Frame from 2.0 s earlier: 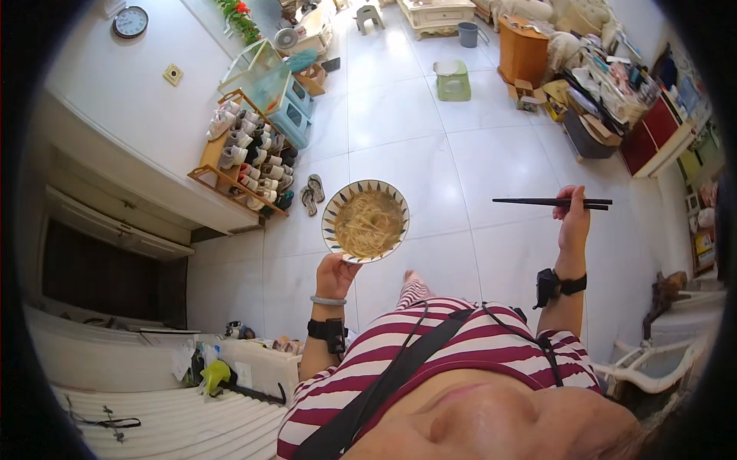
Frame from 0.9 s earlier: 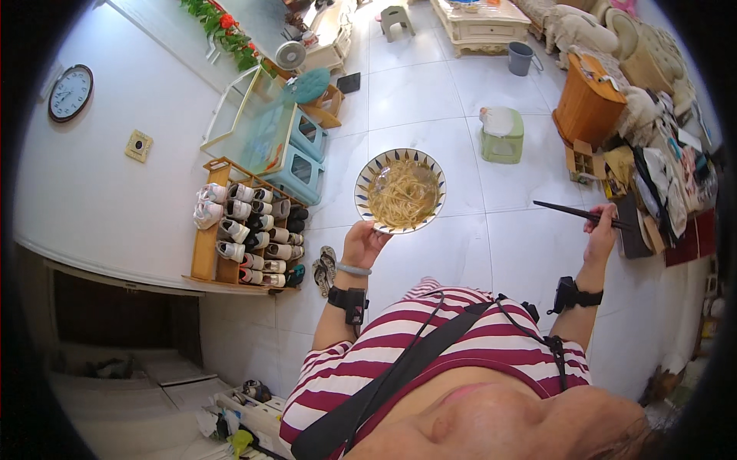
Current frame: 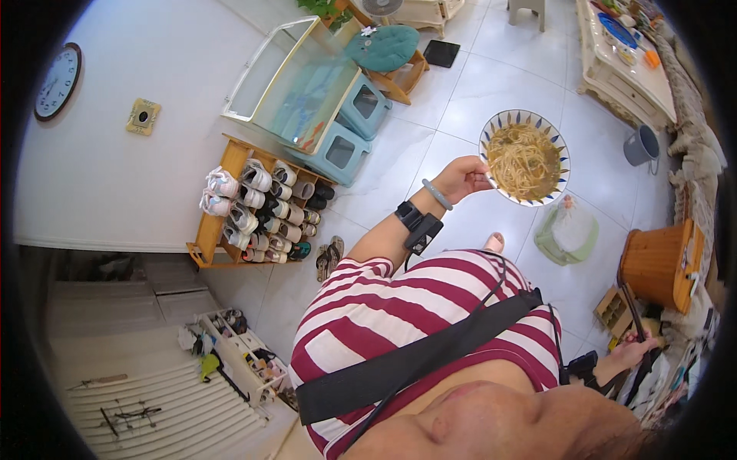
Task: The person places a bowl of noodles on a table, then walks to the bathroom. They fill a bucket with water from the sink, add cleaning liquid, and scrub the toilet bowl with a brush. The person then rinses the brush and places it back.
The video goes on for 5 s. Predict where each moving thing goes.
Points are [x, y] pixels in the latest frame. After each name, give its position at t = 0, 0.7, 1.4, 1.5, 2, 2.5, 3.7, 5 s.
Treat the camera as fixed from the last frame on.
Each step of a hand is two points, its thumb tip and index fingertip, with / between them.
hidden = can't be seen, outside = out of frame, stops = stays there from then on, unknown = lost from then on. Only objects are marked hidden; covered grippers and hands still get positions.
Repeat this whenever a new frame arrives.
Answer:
patterned bowl of noodles: [524, 158] [559, 130] [609, 138] [606, 136] [626, 160] [638, 156] [632, 161] hidden
pair of black chopsticks: [634, 316] [662, 264] [678, 238] [681, 227] [694, 216] [690, 182] [643, 168] hidden
left hand: [482, 167]/[492, 168] [529, 127]/[536, 131] [592, 123]/[593, 126] [589, 119]/[592, 125] [612, 144]/[617, 148] [625, 147]/[628, 150] [618, 169]/[617, 169] [463, 309]/[458, 315]
right hand: [656, 339]/[645, 327] [683, 271]/[674, 269] [695, 245]/[690, 241] [696, 234]/[690, 231] [709, 224]/[699, 221] [699, 188]/[691, 184] [637, 176]/[642, 170] [651, 99]/[642, 105]

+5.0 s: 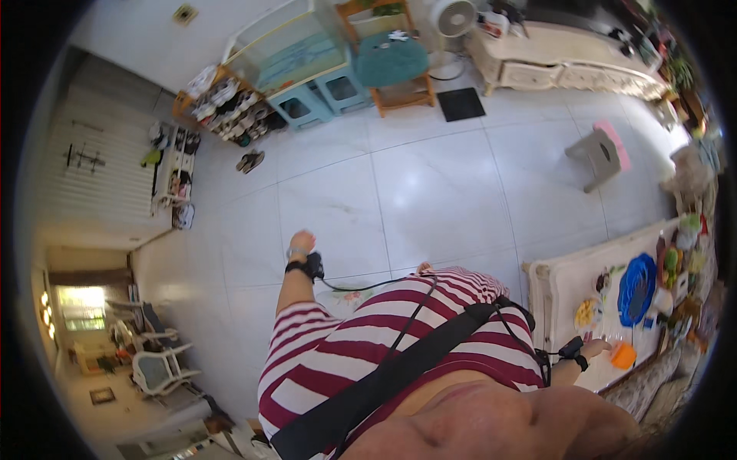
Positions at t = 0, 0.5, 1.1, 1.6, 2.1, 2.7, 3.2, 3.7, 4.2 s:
left hand: [314, 243]/[309, 243] [331, 330]/[334, 332] [313, 301]/[319, 302] [251, 201]/[256, 203] [258, 256]/[264, 260] [239, 201]/[245, 210] unknown
right hand: [612, 345]/[603, 337] [583, 216]/[575, 227] [522, 113]/[515, 127] [489, 120]/[493, 131] [449, 94]/[455, 105] [448, 84]/[453, 95] [456, 116]/[462, 132] [377, 290]/[378, 293] [332, 331]/[333, 325]

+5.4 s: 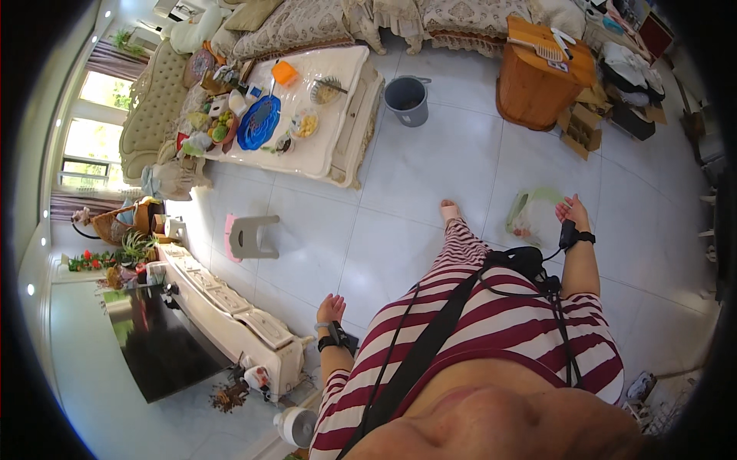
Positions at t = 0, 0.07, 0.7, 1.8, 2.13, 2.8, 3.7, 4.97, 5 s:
gray plastic bucket: [407, 100] [407, 100] [407, 100] [407, 100] [409, 121] [430, 104] [562, 137] [608, 277] [607, 280]
left hand: [328, 298]/[330, 295] [329, 299]/[330, 296] [320, 279]/[322, 281] [325, 245]/[325, 253] [319, 250]/[321, 258] [302, 215]/[303, 221] [349, 124]/[351, 126] [588, 83]/[588, 86] [591, 86]/[591, 89]
right hand: [575, 194]/[564, 200] [571, 187]/[560, 192] [491, 112]/[494, 124] [446, 141]/[438, 149] [437, 152]/[432, 161] [440, 134]/[442, 146] [574, 208]/[557, 208] [565, 331]/[558, 322] [564, 332]/[557, 322]

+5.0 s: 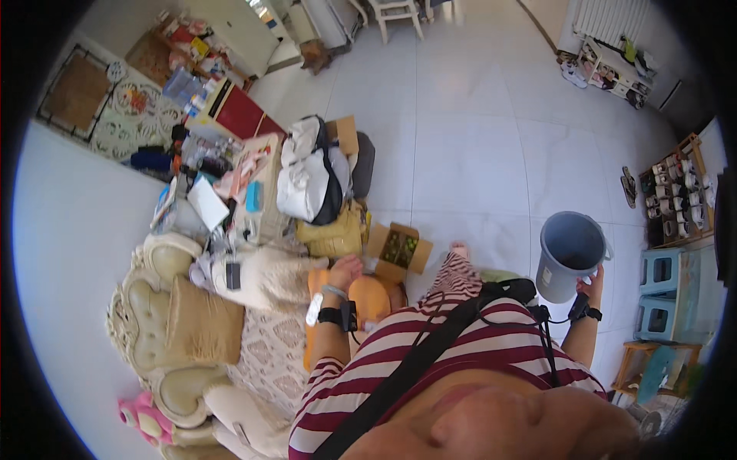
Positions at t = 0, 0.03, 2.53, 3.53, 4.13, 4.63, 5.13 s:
gray plastic bucket: [571, 251] [572, 249] [326, 37] [224, 75] [191, 115] [175, 142] [160, 159]
left hand: [354, 263]/[353, 257] [355, 257]/[354, 252] [282, 121]/[283, 126] [222, 115]/[221, 119] [195, 144]/[196, 149] [182, 174]/[184, 181] [172, 194]/[175, 199]
right hand: [601, 265]/[589, 267] [600, 263]/[588, 266] [353, 29]/[353, 35] [240, 61]/[242, 67] [197, 104]/[200, 108] [178, 130]/[182, 133] [165, 147]/[168, 152]

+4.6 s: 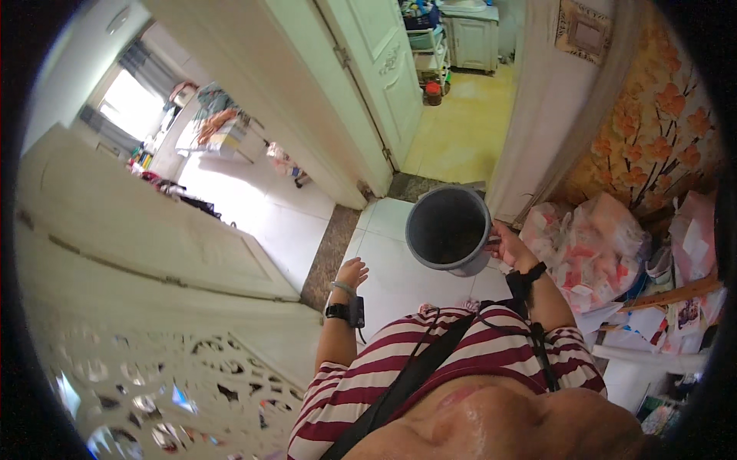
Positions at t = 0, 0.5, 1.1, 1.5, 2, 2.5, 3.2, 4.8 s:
gray plastic bucket: [449, 230] [436, 153] [451, 98] [473, 83] [499, 62] [534, 64] [552, 75] [549, 86]
left hand: [361, 263]/[359, 258] [338, 224]/[340, 223] [373, 122]/[374, 125] [425, 69]/[427, 73] [413, 43]/[414, 47] [449, 16]/[450, 19] [450, 2]/[450, 4] [450, 12]/[450, 13]
right hand: [496, 223]/[487, 233] [474, 151]/[466, 161] [483, 101]/[476, 110] [500, 89]/[495, 96] [519, 66]/[514, 72] [549, 68]/[544, 75] [563, 76]/[559, 82] [553, 85]/[553, 92]

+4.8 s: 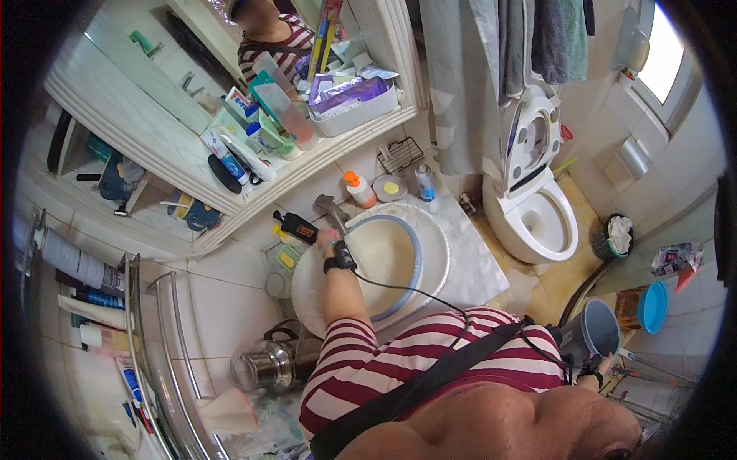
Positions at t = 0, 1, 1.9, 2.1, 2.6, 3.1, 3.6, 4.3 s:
gray plastic bucket: [593, 332] hidden [592, 303] [593, 307] [587, 336] [589, 341] [590, 336] [567, 269]
left hand: [333, 235]/[332, 233] [368, 242]/[367, 245] [334, 240]/[338, 238] [336, 236]/[339, 237] [339, 234]/[344, 236] [344, 223]/[332, 227] [367, 220]/[341, 206] [357, 313]/[360, 312]
right hand: [610, 356]/[604, 352] [629, 294]/[621, 294] [608, 290]/[599, 292] [602, 306]/[594, 307] [604, 326]/[596, 326] [611, 329]/[603, 329] [605, 352]/[598, 352] [589, 282]/[583, 292]

